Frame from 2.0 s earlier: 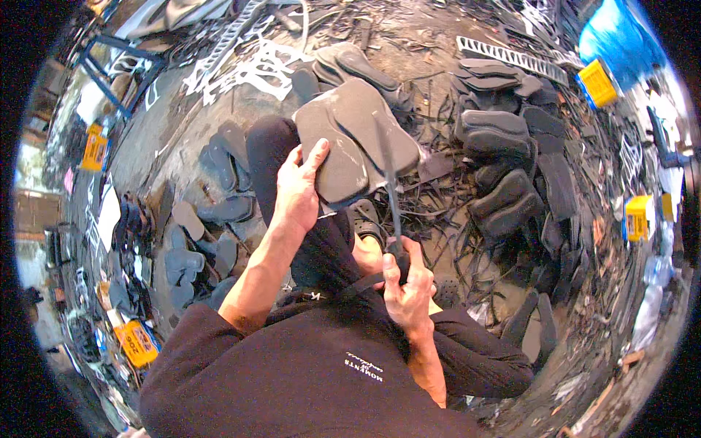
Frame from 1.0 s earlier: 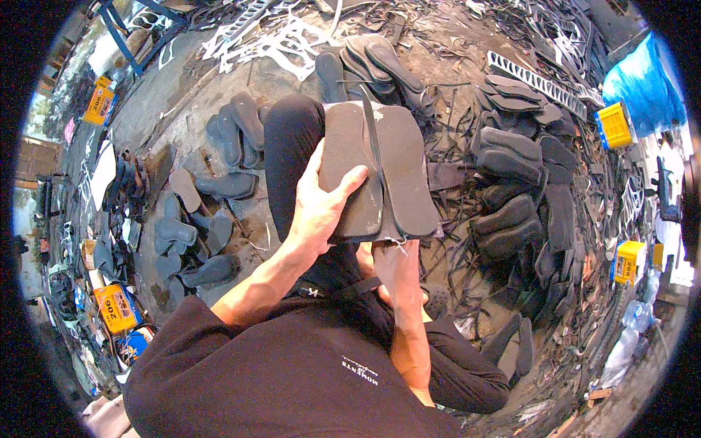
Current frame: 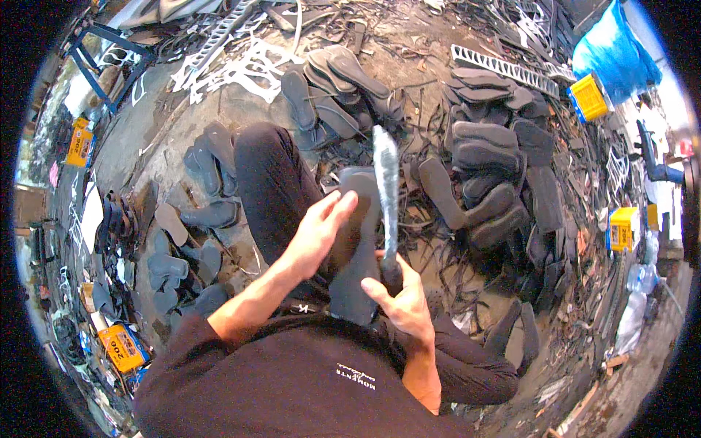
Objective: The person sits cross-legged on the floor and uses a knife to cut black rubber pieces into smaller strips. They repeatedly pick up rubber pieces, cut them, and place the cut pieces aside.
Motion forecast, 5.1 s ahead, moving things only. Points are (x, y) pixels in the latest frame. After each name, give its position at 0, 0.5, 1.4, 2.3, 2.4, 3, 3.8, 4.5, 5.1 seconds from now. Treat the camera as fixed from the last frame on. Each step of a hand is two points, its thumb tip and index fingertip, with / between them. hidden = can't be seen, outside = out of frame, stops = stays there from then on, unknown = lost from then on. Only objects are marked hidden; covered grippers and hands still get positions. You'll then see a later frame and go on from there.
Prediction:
long knife with black handle: (389, 214) (412, 250) (381, 217) (367, 234) (366, 234) (383, 229) (406, 221) (390, 214) (373, 249)
black rubber sole: (355, 246) (371, 273) (407, 307) (341, 182) (339, 183) (362, 206) (362, 257) (346, 299) (325, 159)
left hand: (354, 199)/(362, 205) (396, 212)/(399, 228) (426, 282)/(426, 284) (340, 197)/(353, 200) (339, 199)/(352, 203) (362, 244)/(367, 252) (390, 214)/(386, 215) (383, 315)/(378, 293) (341, 168)/(341, 174)
right hand: (364, 277)/(373, 249) (420, 290)/(427, 275) (444, 240)/(445, 245) (380, 280)/(380, 272) (381, 276)/(380, 269) (378, 165)/(359, 185) (410, 246)/(399, 256) (413, 240)/(394, 260) (382, 276)/(378, 282)

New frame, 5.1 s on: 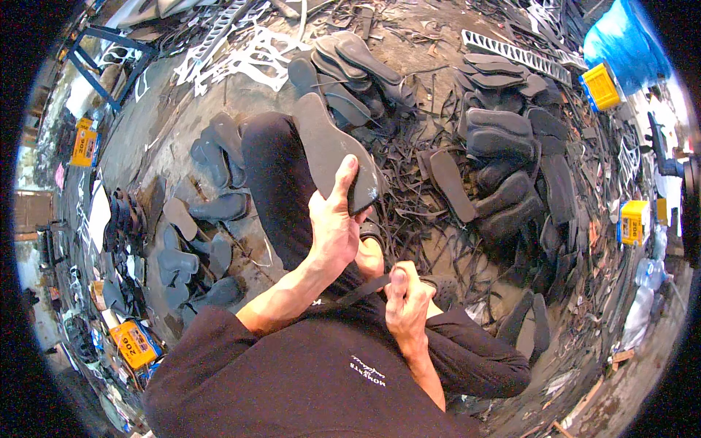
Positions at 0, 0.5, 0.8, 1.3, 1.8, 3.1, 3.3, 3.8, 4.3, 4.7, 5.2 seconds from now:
long knife with black handle: (387, 241) (386, 166) (456, 177) (459, 185) (437, 187) (442, 230) (430, 229) (442, 209) (412, 206) (457, 201) (380, 224)
black rubber sole: (334, 153) (320, 153) (388, 233) (166, 198) (203, 244) stops
black rubber sole: (452, 185) (452, 185) (452, 185) (452, 185) (400, 169) (394, 222) (398, 238) (372, 228) (366, 278) (317, 105) (330, 155)
left hand: (351, 160)/(351, 165) (344, 190)/(342, 184) (350, 191)/(345, 155) (194, 193)/(205, 177) (409, 190)/(401, 177) (403, 156)/(407, 169) (417, 164)/(416, 179) (412, 217)/(406, 202) (410, 286)/(397, 264) (329, 138)/(333, 134) (351, 168)/(351, 167)
right hand: (396, 269)/(392, 274) (399, 195)/(377, 222) (411, 213)/(405, 203) (447, 205)/(475, 186) (413, 222)/(417, 216) (441, 254)/(428, 249) (427, 265)/(423, 263) (471, 263)/(451, 276) (444, 251)/(430, 267) (469, 237)/(436, 260) (395, 266)/(393, 273)

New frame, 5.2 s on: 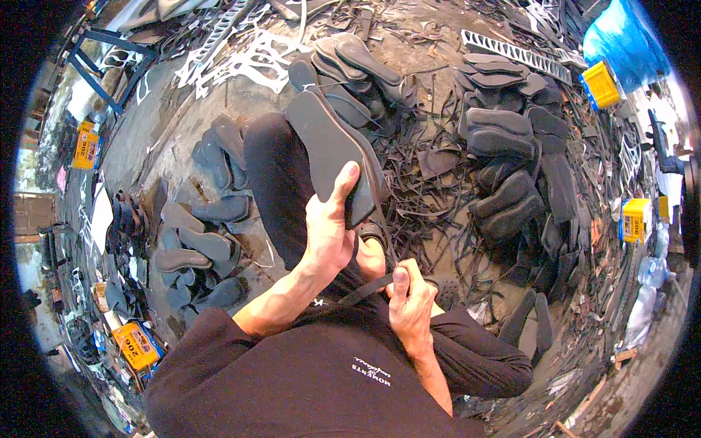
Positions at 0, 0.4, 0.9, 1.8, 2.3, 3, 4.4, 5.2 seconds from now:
long knife with black handle: (382, 224) (343, 168) (389, 165) (418, 227) (523, 169) (367, 216) (426, 191) (368, 181)
black rubber sole: (332, 155) (320, 173) (351, 207) (356, 278) (348, 125) (322, 165) hidden hidden
black rubber sole: (501, 195) (501, 195) (501, 195) (501, 195) (501, 195) (501, 195) (316, 143) (329, 167)
black rubber sole: (512, 217) (512, 217) (512, 217) (512, 217) (512, 217) (512, 217) (365, 125) (385, 150)
left hand: (353, 168)/(353, 168) (327, 194)/(330, 196) (349, 228)/(354, 221) (413, 273)/(414, 271) (303, 142)/(311, 140) (337, 194)/(342, 193) (332, 154)/(326, 148) (335, 174)/(326, 166)
right hand: (397, 267)/(395, 274) (363, 191)/(365, 208) (363, 229)/(367, 216) (468, 276)/(468, 282) (532, 199)/(488, 223) (376, 236)/(374, 246) (414, 244)/(414, 240) (370, 239)/(377, 233)

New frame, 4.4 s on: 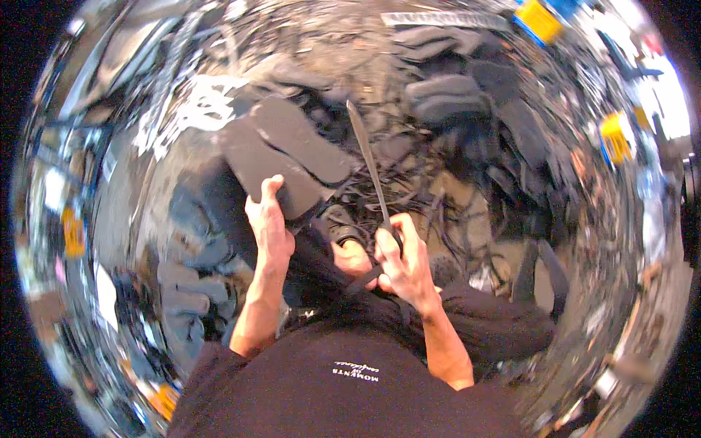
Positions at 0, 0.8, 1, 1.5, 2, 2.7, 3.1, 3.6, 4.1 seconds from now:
long knife with black handle: (375, 181) (320, 190) (297, 175) (320, 193) (346, 212) (384, 218) (335, 172) (369, 206) (370, 225)
black rubber sole: (266, 170) (287, 187) (286, 190) (300, 195) (339, 245) (349, 273) (357, 275) (318, 163) (308, 172)
black rubber sole: (303, 139) (328, 156) (324, 159) (334, 153) (381, 140) stops
left hand: (277, 176)/(273, 172) (279, 194)/(275, 189) (274, 197)/(272, 191) (291, 204)/(290, 198) (305, 188)/(320, 190) (371, 226)/(377, 232) (393, 231)/(395, 235) (329, 187)/(325, 177) (314, 177)/(317, 171)
right hand: (377, 235)/(380, 231) (338, 243)/(344, 236) (325, 228)/(319, 205) (301, 182)/(295, 176) (345, 275)/(349, 255) (413, 240)/(423, 248) (384, 193)/(376, 219) (388, 211)/(384, 225) (380, 269)/(383, 262)

